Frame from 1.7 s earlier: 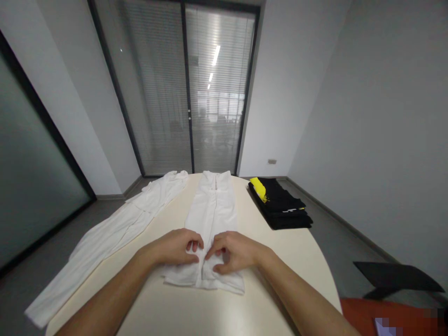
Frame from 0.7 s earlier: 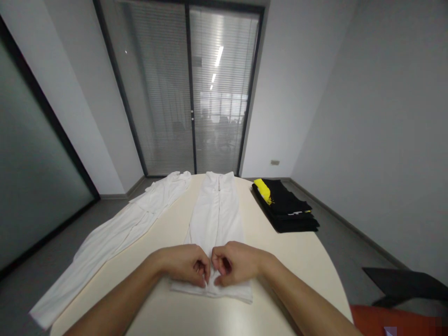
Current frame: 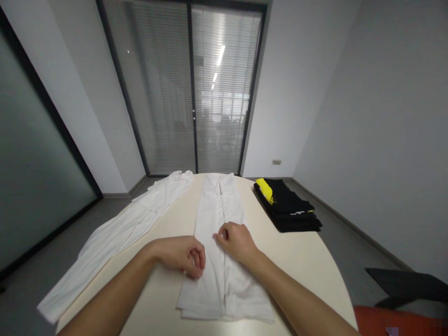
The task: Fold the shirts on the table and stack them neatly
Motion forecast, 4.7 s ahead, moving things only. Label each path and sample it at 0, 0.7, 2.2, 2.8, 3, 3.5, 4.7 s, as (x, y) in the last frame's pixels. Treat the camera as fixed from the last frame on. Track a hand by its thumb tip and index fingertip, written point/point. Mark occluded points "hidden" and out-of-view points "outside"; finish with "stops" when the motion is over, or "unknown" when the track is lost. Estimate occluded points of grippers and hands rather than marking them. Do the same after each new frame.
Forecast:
white shirt: (220, 237) (221, 238) (223, 248) (224, 250) (224, 249) (225, 250) (220, 241)
left hand: (199, 280)/(202, 269) (197, 329)/(203, 307) (214, 218)/(219, 220) (221, 213)/(222, 214) (218, 218)/(221, 214) (214, 234)/(219, 226) (212, 239)/(216, 221)
right hand: (217, 234)/(220, 237) (225, 232)/(224, 235) (220, 242)/(223, 240) (226, 243)/(228, 244) (225, 247)/(223, 240) (231, 239)/(228, 239) (218, 195)/(221, 189)

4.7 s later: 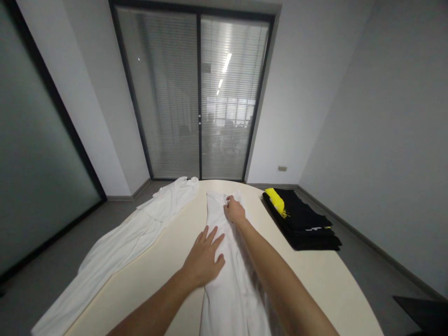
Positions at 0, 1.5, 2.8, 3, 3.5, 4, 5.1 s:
white shirt: (229, 258) (231, 255) (227, 265) (228, 262) (229, 265) (228, 241) (228, 233)
left hand: (220, 256)/(224, 235) (221, 249)/(220, 231) (214, 264)/(220, 258) (213, 262)/(217, 256) (217, 261)/(217, 260) (234, 279)/(237, 254) (219, 291)/(224, 235)
right hand: (226, 205)/(228, 199) (237, 211)/(235, 207) (232, 282)/(230, 271) outside/(228, 332) (245, 335)/(235, 321) (238, 266)/(238, 260) (247, 242)/(240, 237)

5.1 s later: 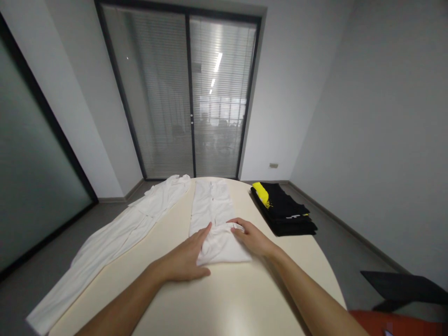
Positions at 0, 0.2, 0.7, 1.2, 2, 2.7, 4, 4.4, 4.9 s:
white shirt: (215, 222) (215, 222) (217, 242) (217, 235) (218, 251) (220, 264) (223, 281) (223, 277) (223, 277)
left hand: (206, 272)/(211, 224) (204, 257)/(210, 227) (209, 260)/(221, 254) (206, 237)/(209, 232) (204, 235)/(201, 236) (205, 230)/(204, 224) (207, 242)/(208, 237) (204, 231)/(203, 222) (203, 228)/(201, 219)
right hand: (231, 229)/(226, 226) (231, 230)/(225, 229) (236, 267)/(227, 252) (228, 238)/(226, 233) (231, 233)/(229, 229) (234, 230)/(233, 230) (237, 245)/(234, 244) (237, 230)/(233, 227) (237, 226)/(233, 219)

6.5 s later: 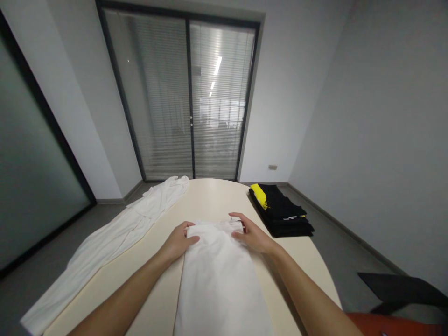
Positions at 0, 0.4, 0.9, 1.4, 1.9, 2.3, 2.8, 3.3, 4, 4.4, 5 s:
white shirt: (219, 274) (219, 270) (218, 273) (218, 273) (220, 259) (221, 247) (222, 240) (218, 232) (215, 230) (216, 237) (218, 260)
left hand: (202, 238)/(198, 228) (202, 225)/(200, 216) (199, 222)/(197, 209) (210, 243)/(213, 229) (216, 251)/(217, 233) (217, 271)/(223, 240) (216, 292)/(227, 252) (212, 278)/(220, 239) (200, 261)/(203, 256) (195, 271)/(200, 268) (201, 243)/(205, 237)
right hand: (233, 234)/(229, 217) (237, 224)/(235, 207) (237, 221)/(235, 208) (219, 240)/(219, 226) (221, 234)/(220, 224) (221, 234)/(221, 222) (225, 239)/(222, 225) (211, 256)/(209, 232) (238, 261)/(237, 258) (241, 266)/(240, 264) (234, 240)/(231, 227)

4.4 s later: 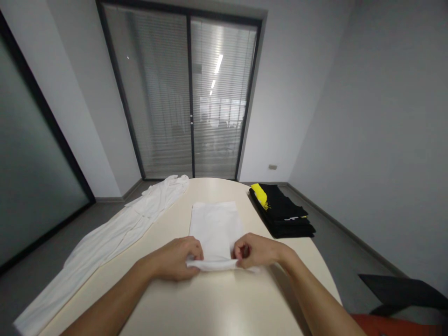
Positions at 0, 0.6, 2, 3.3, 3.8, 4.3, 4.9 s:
white shirt: (216, 238) (218, 261) (220, 267) (218, 249) (218, 252) (218, 251) (214, 251)
left hand: (194, 272)/(199, 269) (200, 244)/(205, 237) (193, 219)/(189, 212) (196, 261)/(198, 250) (193, 272)/(195, 262) (205, 252)/(211, 229) (208, 264)/(213, 235)
right hand: (241, 268)/(241, 266) (234, 240)/(231, 227) (235, 220)/(238, 218) (254, 253)/(251, 242) (253, 272)/(251, 261) (232, 236)/(227, 228) (230, 275)/(216, 241)

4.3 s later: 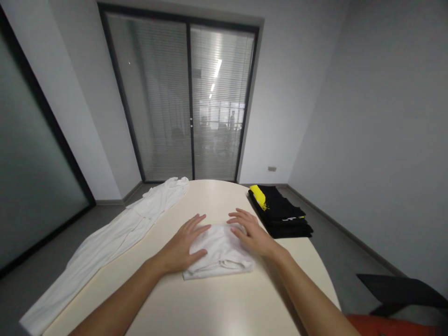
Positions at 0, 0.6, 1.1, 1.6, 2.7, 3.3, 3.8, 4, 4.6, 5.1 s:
white shirt: (218, 250) (214, 250) (228, 251) (230, 250) (229, 250) (231, 249) (238, 246) (246, 236) (265, 179) (274, 192)
left hand: (205, 251)/(210, 230) (208, 263)/(212, 236) (218, 268)/(225, 245) (221, 268)/(225, 240) (224, 263)/(226, 234) (225, 265)/(226, 234) (223, 260)/(219, 230) (223, 256)/(218, 231) (222, 254)/(218, 232) unknown
right hand: (231, 235)/(226, 228) (229, 274)/(215, 241) (237, 230)/(239, 226) (235, 228)/(244, 234) (236, 226)/(235, 219) (236, 226)/(234, 224) (242, 221)/(236, 220) (247, 211)/(241, 210) (264, 159)/(260, 159) (273, 176)/(270, 176)

